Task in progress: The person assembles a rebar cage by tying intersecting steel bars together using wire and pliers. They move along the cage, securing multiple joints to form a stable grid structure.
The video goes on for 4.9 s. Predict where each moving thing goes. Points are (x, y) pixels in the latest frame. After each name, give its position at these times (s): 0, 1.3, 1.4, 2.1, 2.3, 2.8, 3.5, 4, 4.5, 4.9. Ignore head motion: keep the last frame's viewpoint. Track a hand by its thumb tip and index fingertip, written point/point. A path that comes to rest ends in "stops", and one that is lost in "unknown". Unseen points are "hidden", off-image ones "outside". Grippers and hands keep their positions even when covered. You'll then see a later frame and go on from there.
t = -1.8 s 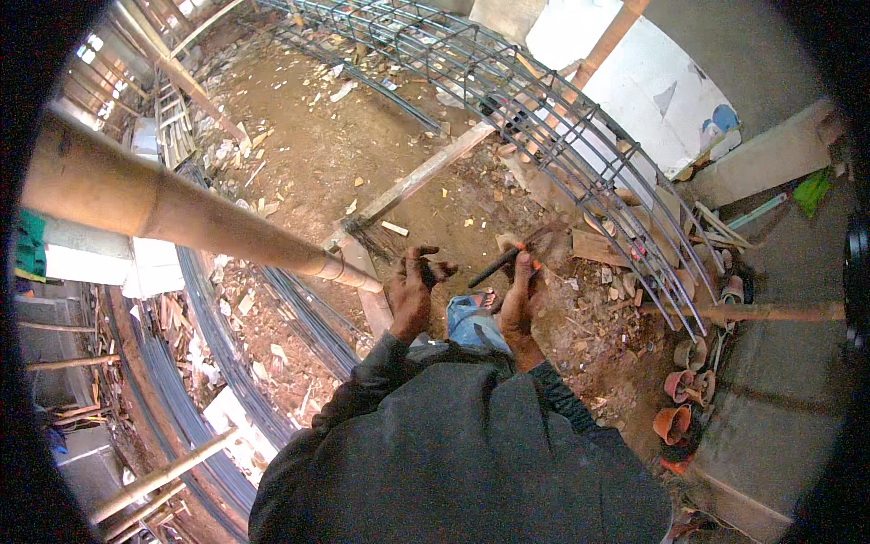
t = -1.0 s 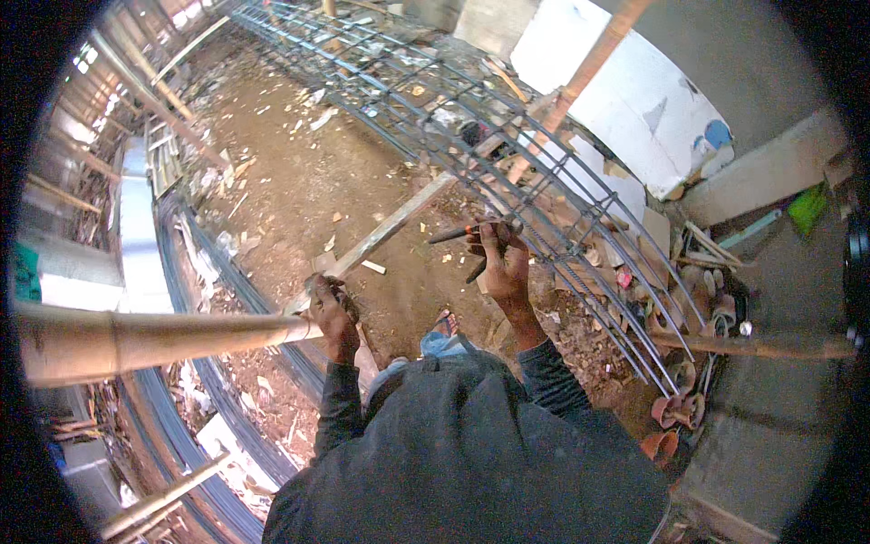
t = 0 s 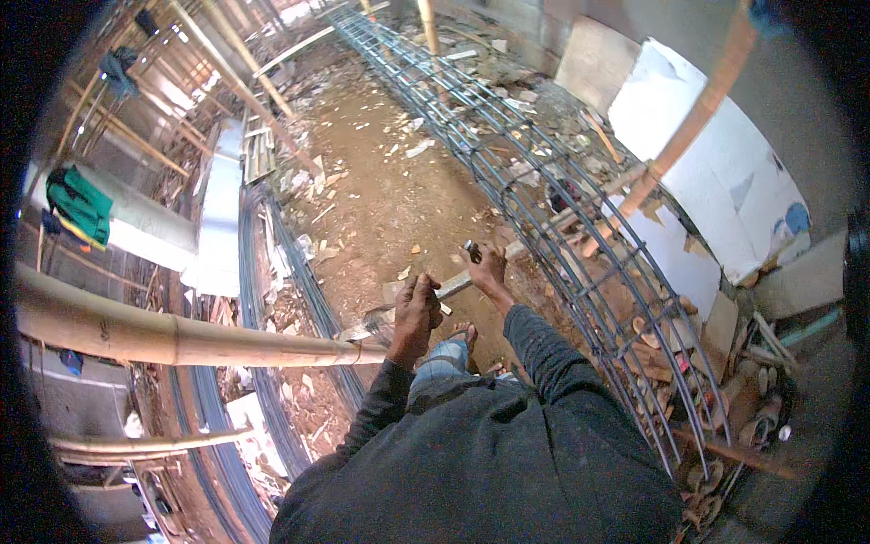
pliers with black and orange handles: (473, 253) (489, 277) stops
thin piece of tie wire: (427, 288) (467, 329) (468, 329) (464, 322) (472, 325) (467, 263) (493, 256) (513, 284) (545, 326) (558, 320)
left hand: (428, 276)/(438, 286) (461, 313)/(473, 315) (462, 312)/(473, 315) (459, 306)/(466, 308) (467, 300)/(473, 305) (456, 229)/(463, 235) (484, 224)/(491, 228) (510, 263)/(516, 269) (542, 315)/(549, 311) (541, 307)/(542, 311)
right hand: (462, 251)/(473, 247) (475, 346)/(478, 348) (476, 344)/(478, 343) (467, 334)/(470, 336) (472, 337)/(470, 345) (485, 309)/(481, 312) (499, 325)/(499, 324) (504, 344)/(508, 338) (549, 333)/(553, 327) (577, 343)/(584, 334)

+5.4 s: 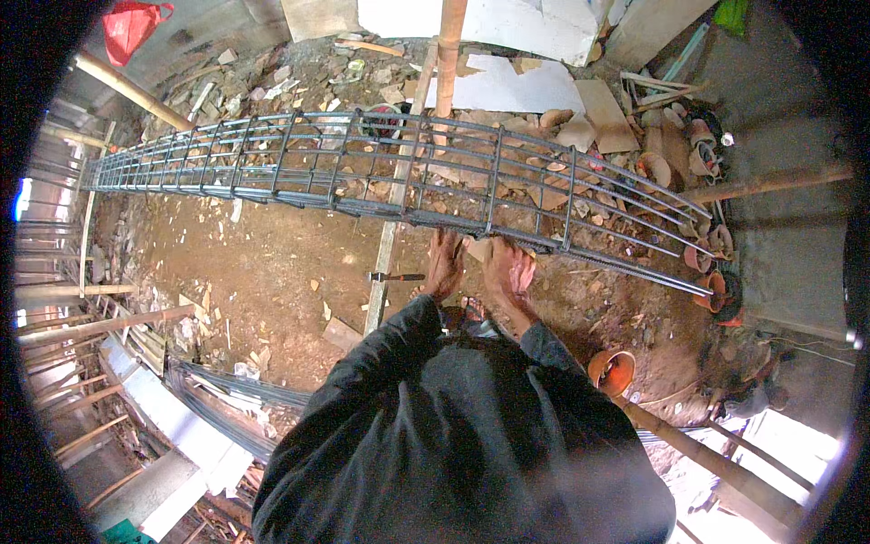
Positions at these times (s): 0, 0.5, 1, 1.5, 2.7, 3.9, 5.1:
left hand: (464, 241)/(456, 227) (466, 239)/(466, 237) (472, 235)/(472, 237) (475, 238)/(478, 242) (474, 244)/(479, 251) (472, 245)/(471, 247) (423, 307)/(428, 308)
right hand: (489, 249)/(496, 246) (491, 246)/(501, 242) (486, 253)/(492, 244) (485, 253)/(485, 249) (473, 271)/(487, 254) (493, 256)/(493, 246) (483, 246)/(471, 245)

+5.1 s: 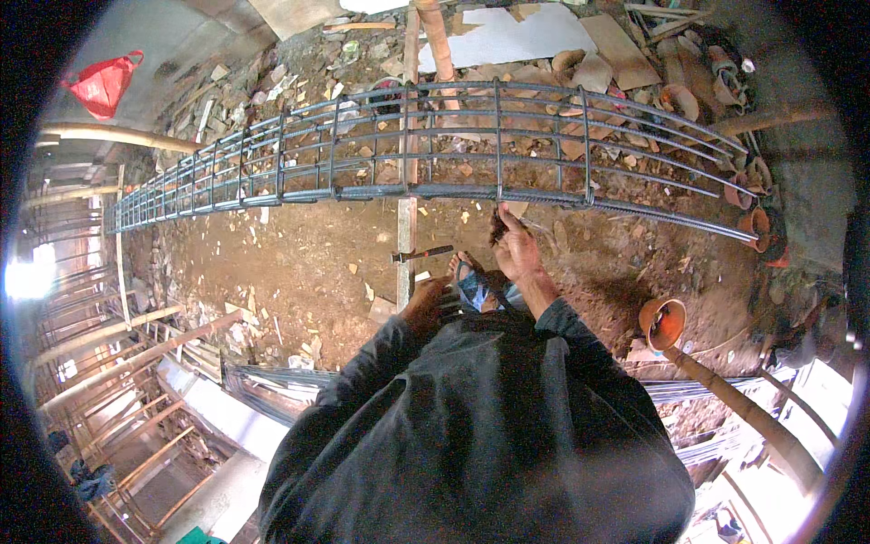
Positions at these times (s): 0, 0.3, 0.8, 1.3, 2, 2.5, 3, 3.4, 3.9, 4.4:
pliers with black and orange handles: (421, 254) (421, 254) (419, 256) (449, 291) (511, 244) (503, 240) (505, 242) (510, 252) (519, 241) (523, 238)
left hand: (454, 280)/(460, 280) (458, 260)/(454, 242) (441, 259)/(442, 258) (451, 321)/(461, 309) (513, 261)/(515, 246) (525, 260)/(525, 249) (522, 262)/(519, 266) (527, 257)/(538, 274) (535, 245)/(531, 258) (520, 242)/(518, 256)
right hand: (505, 209)/(493, 208) (518, 230)/(513, 231) (475, 273)/(481, 250) (468, 288)/(463, 255) (516, 284)/(523, 271) (515, 279)/(523, 268) (508, 294)/(518, 286) (504, 292)/(504, 294) (522, 283)/(542, 261) (507, 279)/(517, 260)

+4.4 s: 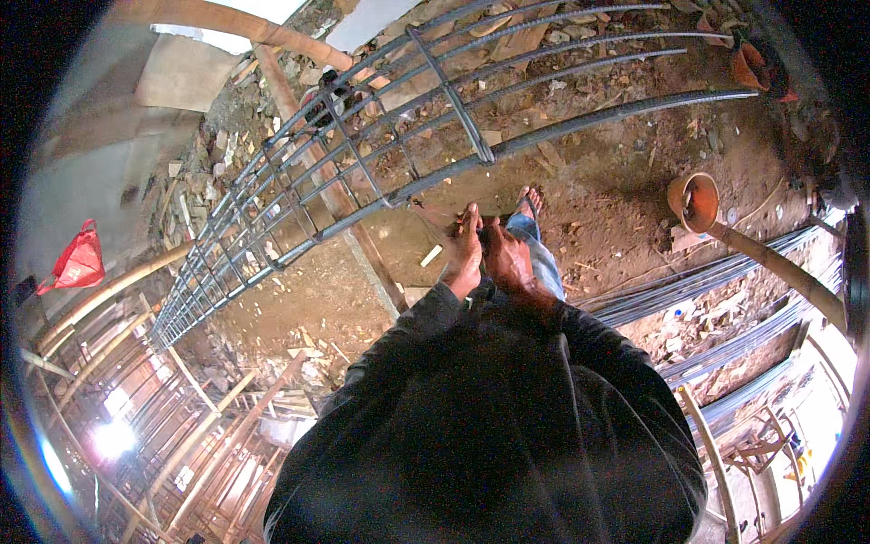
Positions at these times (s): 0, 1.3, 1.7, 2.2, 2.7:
pliers with black and orange handles: (449, 227) (462, 218) (470, 236) (470, 234) (510, 244)
left hand: (474, 210)/(481, 222) (475, 214)/(487, 217) (456, 258)/(479, 236) (456, 204)/(478, 207) (487, 223)/(484, 207)
right hand: (486, 245)/(490, 220) (507, 259)/(512, 229) (475, 280)/(477, 262) (479, 277)/(474, 272) (527, 293)/(519, 263)

